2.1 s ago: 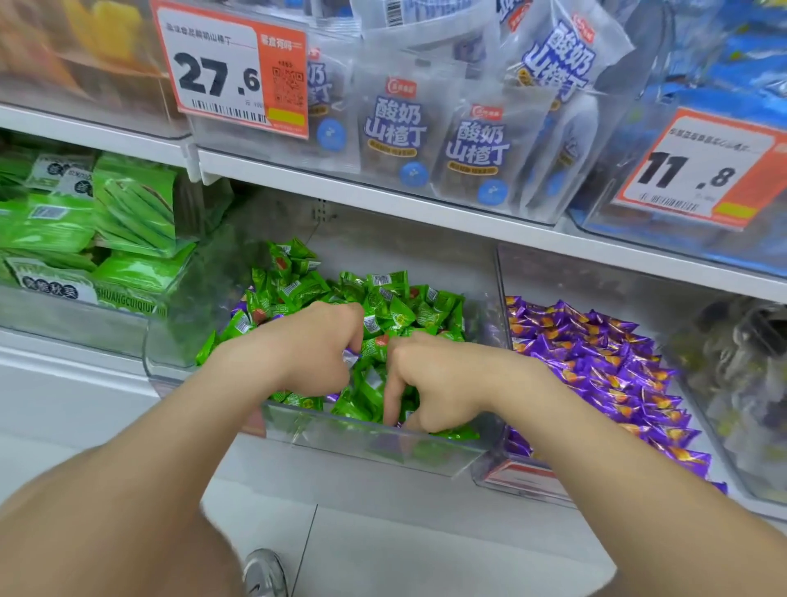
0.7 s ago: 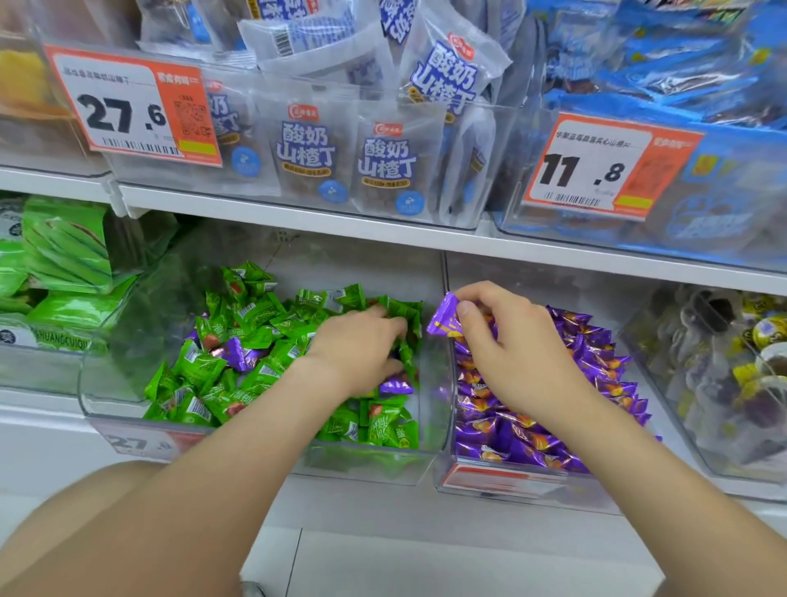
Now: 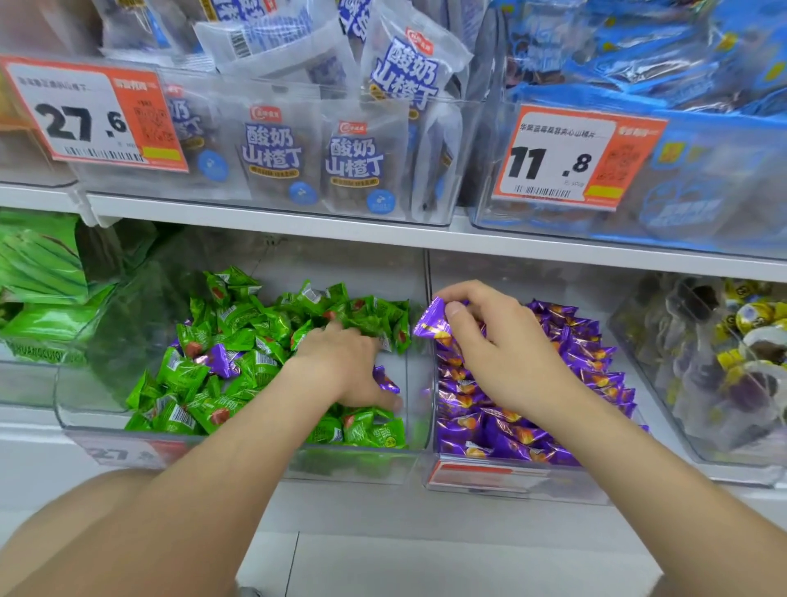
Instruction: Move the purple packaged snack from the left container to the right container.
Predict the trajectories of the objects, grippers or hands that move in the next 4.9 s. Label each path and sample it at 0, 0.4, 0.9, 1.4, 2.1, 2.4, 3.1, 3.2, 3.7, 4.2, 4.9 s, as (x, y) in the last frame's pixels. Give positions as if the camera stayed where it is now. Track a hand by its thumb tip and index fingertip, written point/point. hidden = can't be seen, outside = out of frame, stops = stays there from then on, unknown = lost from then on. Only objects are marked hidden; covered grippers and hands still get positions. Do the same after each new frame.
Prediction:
purple wrapped snack: (434, 321) (492, 308) (446, 286) stops
purple wrapped snack: (385, 380) (390, 356) (415, 305) (431, 304) (479, 284) (461, 292) hidden hidden hidden hidden hidden
purple wrapped snack: hidden hidden (400, 334) (408, 336) (393, 311) (378, 302) (416, 289) (450, 282) (457, 306) hidden hidden
purple wrapped snack: hidden hidden (372, 360) (376, 360) (416, 335) (407, 327) (372, 310) (387, 349) (388, 347) (440, 299) (474, 298)
left hand: (402, 404)/(376, 354) (385, 330)/(388, 337) (394, 292)/(402, 308) (406, 292)/(412, 295) (413, 313)/(395, 299) (403, 304)/(399, 292) (427, 289)/(428, 290) (412, 288)/(418, 281) (390, 326)/(411, 309) (419, 301)/(407, 285) (426, 322)/(425, 298)
right hand: (451, 305)/(435, 305) (498, 309)/(500, 308) (454, 288)/(449, 272) (461, 300)/(442, 265) (482, 287)/(486, 280) (448, 300)/(451, 287) (437, 317)/(428, 298) (461, 299)/(463, 280) (451, 312)/(450, 295) (438, 330)/(439, 285) (476, 304)/(478, 290)

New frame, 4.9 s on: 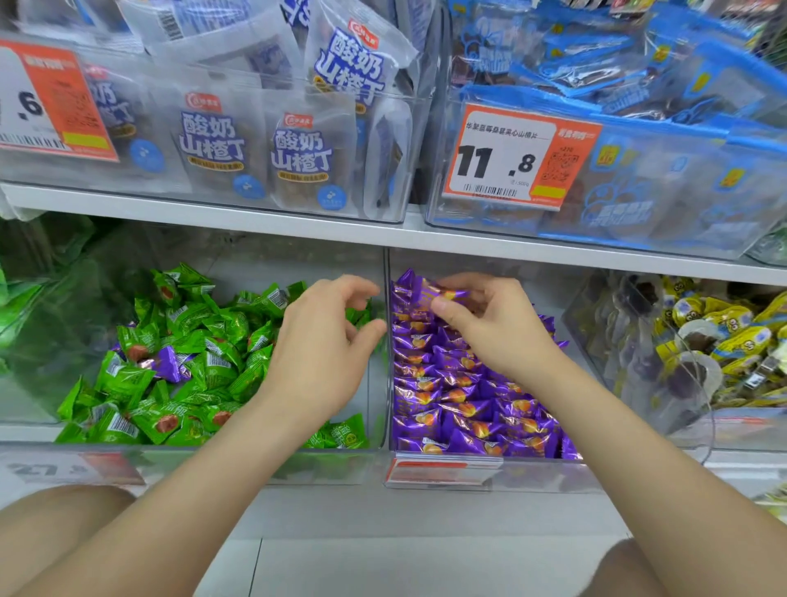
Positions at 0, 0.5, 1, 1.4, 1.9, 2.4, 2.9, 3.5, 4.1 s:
purple wrapped snack: (433, 295) (420, 311) hidden hidden hidden hidden hidden hidden hidden
purple wrapped snack: (172, 364) (172, 364) (172, 364) (172, 364) (212, 347) (276, 312) (288, 326) (297, 298) (439, 292)
purple wrapped snack: hidden hidden hidden hidden hidden (221, 342) (243, 342) (222, 325) (356, 295)
left hand: (383, 320)/(382, 296) (365, 347)/(376, 350) (324, 351)/(315, 354) (145, 385)/(119, 363) (155, 377)/(171, 339) (154, 341)/(177, 320) (211, 350)/(231, 327) (209, 327)/(211, 316) (341, 308)/(351, 292)
right hand: (435, 301)/(437, 287) (414, 318)/(411, 303) (395, 303)/(373, 307) (189, 375)/(187, 336) (222, 349)/(220, 332) (298, 303)/(281, 293) (301, 317)/(288, 318) (268, 341)/(290, 319) (441, 307)/(441, 285)

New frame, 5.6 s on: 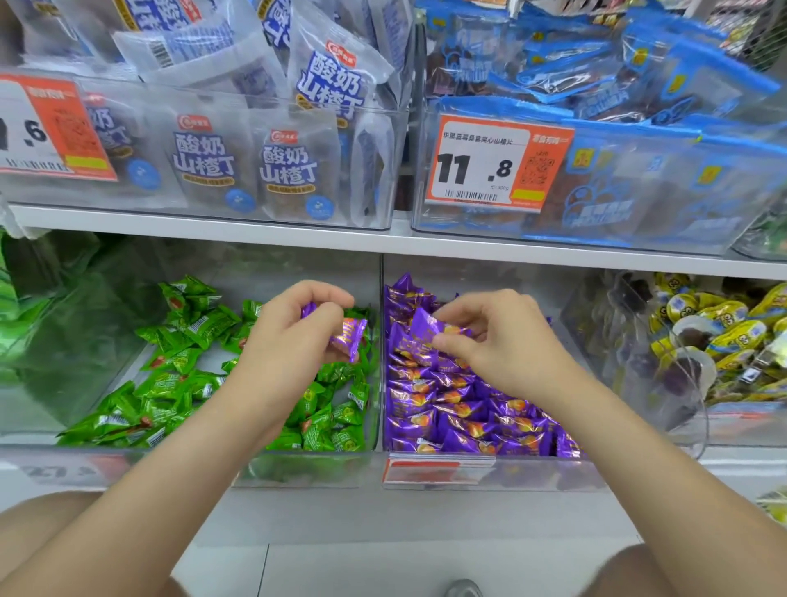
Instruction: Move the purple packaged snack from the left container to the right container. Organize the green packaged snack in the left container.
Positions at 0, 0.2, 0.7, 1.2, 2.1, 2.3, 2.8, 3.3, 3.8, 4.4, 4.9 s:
purple wrapped snack: (430, 327) (424, 355) hidden hidden hidden hidden hidden hidden hidden hidden hidden
purple wrapped snack: (346, 336) (351, 333) (369, 340) (407, 362) hidden hidden hidden hidden hidden hidden hidden
clear bin of purple snacks: (482, 379) (482, 379) (482, 379) (482, 379) (482, 379) (482, 379) (482, 379) (479, 380) (477, 366) (487, 344) (504, 346)
left hand: (336, 322)/(353, 306) (355, 343)/(346, 304) (388, 373)/(373, 320) (363, 368)/(375, 364) (162, 437)/(130, 439) (141, 435)/(147, 401) (218, 342)/(249, 333) (432, 473)/(404, 440) (424, 450)/(405, 442) (398, 424)/(412, 419) (413, 390)/(378, 308)
right hand: (432, 338)/(436, 322) (407, 365)/(415, 356) (384, 345)/(377, 316) (392, 373)/(402, 370) (203, 454)/(184, 387) (220, 436)/(220, 384) (274, 340)/(265, 333) (537, 476)/(520, 445) (554, 443)/(549, 431) (557, 411)/(551, 401) (435, 332)/(451, 284)

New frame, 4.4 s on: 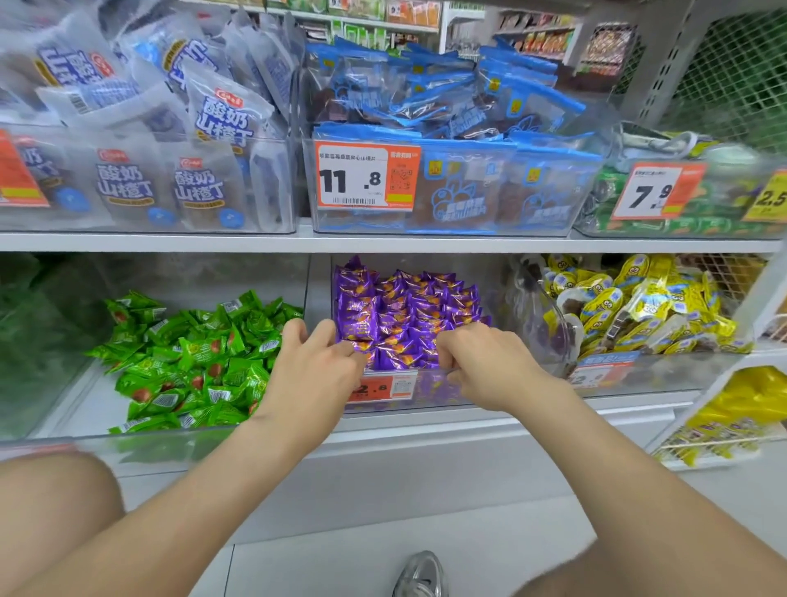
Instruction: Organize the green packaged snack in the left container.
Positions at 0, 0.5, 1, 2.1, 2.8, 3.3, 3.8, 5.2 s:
clear bin of purple snacks: (411, 330) (430, 328) stops
clear bin of green snacks: (160, 367) (160, 367) (160, 367) (189, 379) (206, 384) (193, 383) stops
green wrapped snack: hidden hidden hidden hidden hidden (191, 359) (127, 345) (136, 331)
left hand: (326, 401)/(334, 393) (332, 367)/(300, 302) (260, 374)/(239, 354) (125, 398)/(103, 373) (153, 374)/(175, 344) (182, 363)/(194, 343) (122, 350)/(124, 337) (91, 403)/(97, 390)
right hand: (461, 376)/(453, 368) (360, 321)/(374, 279) (283, 336)/(272, 321) (118, 330)/(113, 321) (183, 339)/(156, 338) (246, 341)/(227, 353) (133, 343)/(138, 334) (166, 352)/(169, 325)

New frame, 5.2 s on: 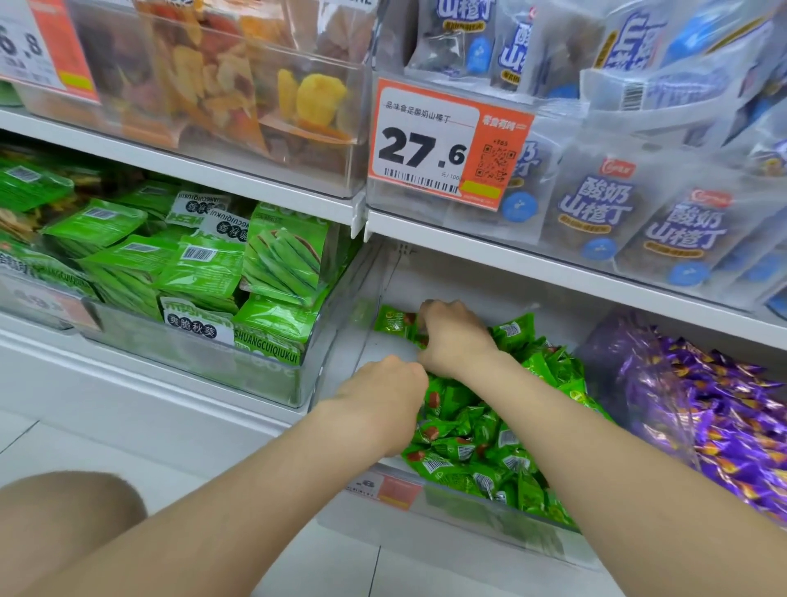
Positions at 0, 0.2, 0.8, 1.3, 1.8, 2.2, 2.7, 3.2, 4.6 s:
green wrapped snack: hidden hidden (460, 372) (445, 354) (412, 337) (393, 341) (386, 308) (399, 319) (393, 321)
left hand: (386, 407)/(399, 398) (387, 386)/(400, 376) (445, 369)/(446, 359) (428, 355)/(433, 323) (349, 348)/(380, 331) (350, 348)/(379, 335) (358, 344)/(386, 330) (400, 392)/(413, 387) (375, 400)/(388, 390)
right hand: (421, 355)/(425, 326) (432, 333)/(422, 315) (465, 337)/(433, 341) (456, 358)/(441, 340) (414, 338)/(419, 323) (386, 346)/(399, 325) (404, 319)/(403, 304) (430, 400)/(431, 395) (402, 330)/(397, 319)

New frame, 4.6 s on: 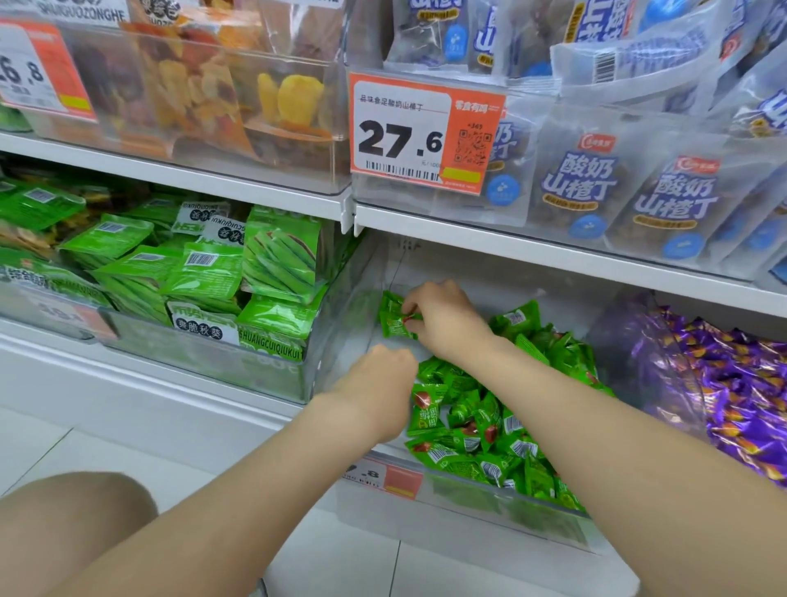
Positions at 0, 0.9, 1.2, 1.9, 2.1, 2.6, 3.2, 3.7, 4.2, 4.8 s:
green wrapped snack: hidden (431, 352) (448, 337) (418, 338) (397, 334) (389, 332) (396, 332) (396, 332) hidden hidden
green wrapped snack: hidden hidden hidden hidden hidden hidden hidden (442, 386) (431, 341) (390, 334)
left hand: (380, 393)/(393, 383) (452, 374)/(441, 329) (434, 345)/(435, 315) (383, 323)/(378, 310) (354, 340)/(360, 311) (355, 329)/(368, 318) (349, 337)/(370, 317) (439, 400)/(421, 369) (421, 343)/(410, 341) (349, 334)/(367, 320)
right hand: (406, 323)/(401, 313) (435, 350)/(429, 337) (445, 331)/(441, 323) (424, 344)/(434, 336) (404, 338)/(410, 320) (397, 339)/(404, 322) (416, 337)/(433, 309) (472, 385)/(465, 357) (425, 356)/(425, 334) (399, 337)/(403, 320)

